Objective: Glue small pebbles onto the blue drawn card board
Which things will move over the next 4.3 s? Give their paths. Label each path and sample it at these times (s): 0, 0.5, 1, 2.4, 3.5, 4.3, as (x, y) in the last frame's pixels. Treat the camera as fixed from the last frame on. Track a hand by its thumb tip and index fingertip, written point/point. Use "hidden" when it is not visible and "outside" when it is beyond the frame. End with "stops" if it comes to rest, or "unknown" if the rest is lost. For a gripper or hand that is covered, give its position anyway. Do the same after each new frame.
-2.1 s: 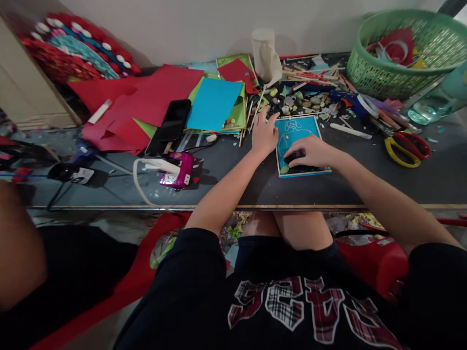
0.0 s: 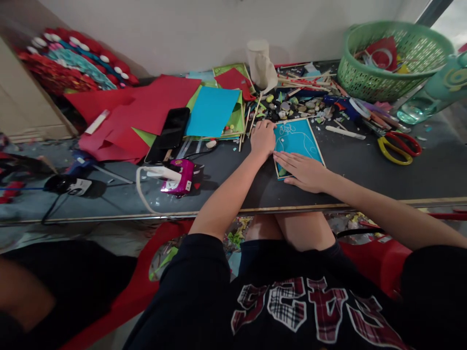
white tape roll: (359, 108) (359, 108) (358, 108) (300, 115) (314, 107) (357, 106)
left hand: (271, 132)/(278, 129) (269, 134)/(278, 129) (270, 134)/(277, 129) (288, 133)/(290, 121) (287, 139)/(289, 136) (282, 127)/(279, 116)
right hand: (282, 181)/(271, 161) (321, 130)/(312, 126) (359, 119)/(361, 111) (288, 134)/(289, 141) (314, 111)/(310, 122) (302, 111)/(302, 118)

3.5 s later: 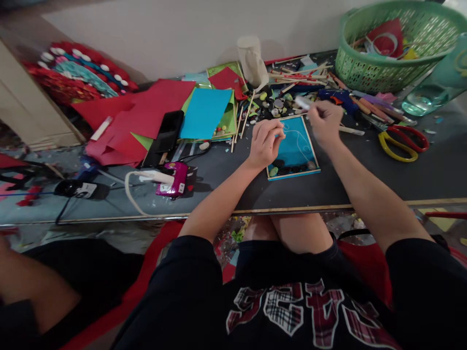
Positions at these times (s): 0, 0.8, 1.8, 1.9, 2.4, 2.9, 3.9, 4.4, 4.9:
white tape roll: (304, 103) (351, 99) stops
left hand: (278, 138)/(283, 134) (274, 125)/(272, 113) (281, 127)/(282, 117) (280, 128)/(281, 118) (281, 128)/(281, 122) (282, 129)/(281, 124) (281, 130)/(278, 130) (284, 134)/(278, 127) (267, 122)/(260, 113)
right hand: (308, 106)/(304, 119) (297, 107)/(298, 115) (285, 125)/(281, 124) (285, 125)/(280, 124) (286, 126)/(277, 124) (283, 129)/(277, 123) (283, 128)/(275, 128) (288, 125)/(278, 130) (285, 124)/(278, 123)

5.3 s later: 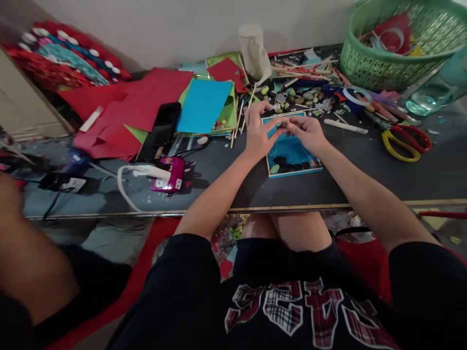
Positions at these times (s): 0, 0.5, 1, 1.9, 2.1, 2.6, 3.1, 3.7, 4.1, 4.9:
left hand: (286, 129)/(282, 118) (286, 128)/(279, 122) (284, 126)/(281, 120) (283, 127)/(279, 122) (280, 125)/(278, 122) (283, 129)/(280, 127) (284, 131)/(280, 129) (281, 125)/(279, 122) (284, 129)/(279, 128) (281, 132)/(278, 127)
right hand: (286, 125)/(279, 126) (286, 126)/(279, 131) (286, 128)/(277, 125) (285, 128)/(277, 129) (284, 128)/(277, 130) (280, 132)/(276, 130) (278, 134)/(276, 130) (283, 127)/(277, 125) (279, 134)/(278, 126) (280, 133)/(275, 136)

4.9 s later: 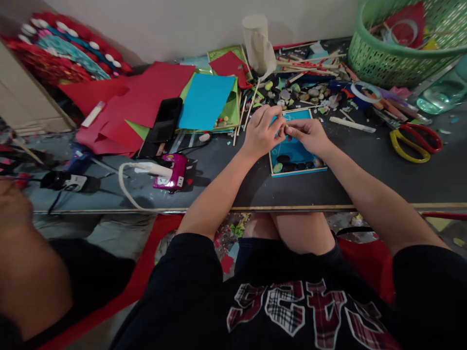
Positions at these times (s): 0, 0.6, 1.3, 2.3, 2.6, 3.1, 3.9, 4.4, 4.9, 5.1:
small pale pebble: (286, 127) (289, 122) (290, 120) (292, 117) (291, 118) (290, 121) (289, 133) (292, 122) stops
left hand: (285, 129)/(282, 124) (287, 130)/(283, 125) (287, 124)/(284, 117) (288, 117)/(280, 105) (288, 119)/(277, 117) (287, 122)/(276, 119) (288, 138)/(283, 110) (288, 123)/(290, 114) (291, 125)/(287, 122) (292, 126)/(288, 121)
right hand: (285, 130)/(279, 134) (292, 122)/(284, 129) (292, 123)/(282, 125) (290, 122)/(285, 114) (286, 124)/(283, 115) (287, 128)/(283, 120) (286, 138)/(280, 134) (294, 121)/(285, 126) (293, 124)/(287, 121) (291, 125)/(286, 122)

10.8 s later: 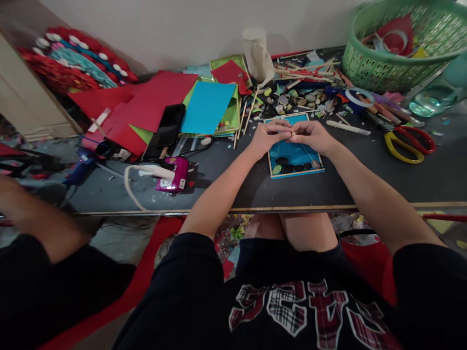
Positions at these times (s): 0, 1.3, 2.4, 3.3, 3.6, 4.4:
white tape roll: (360, 97) (360, 97) (360, 97) (360, 97) (360, 97) (290, 106)
small pale pebble: (293, 133) (293, 162) hidden hidden (291, 161) (291, 161)
left hand: (290, 136)/(292, 133) (280, 131)/(287, 129) (268, 126)/(272, 123) (263, 119)/(267, 118) (274, 131)/(277, 127) (286, 124)/(285, 107)
right hand: (288, 139)/(286, 138) (288, 167)/(298, 164) (272, 166)/(263, 143) (255, 173)/(252, 142) (278, 131)/(273, 121) (293, 121)/(292, 120)

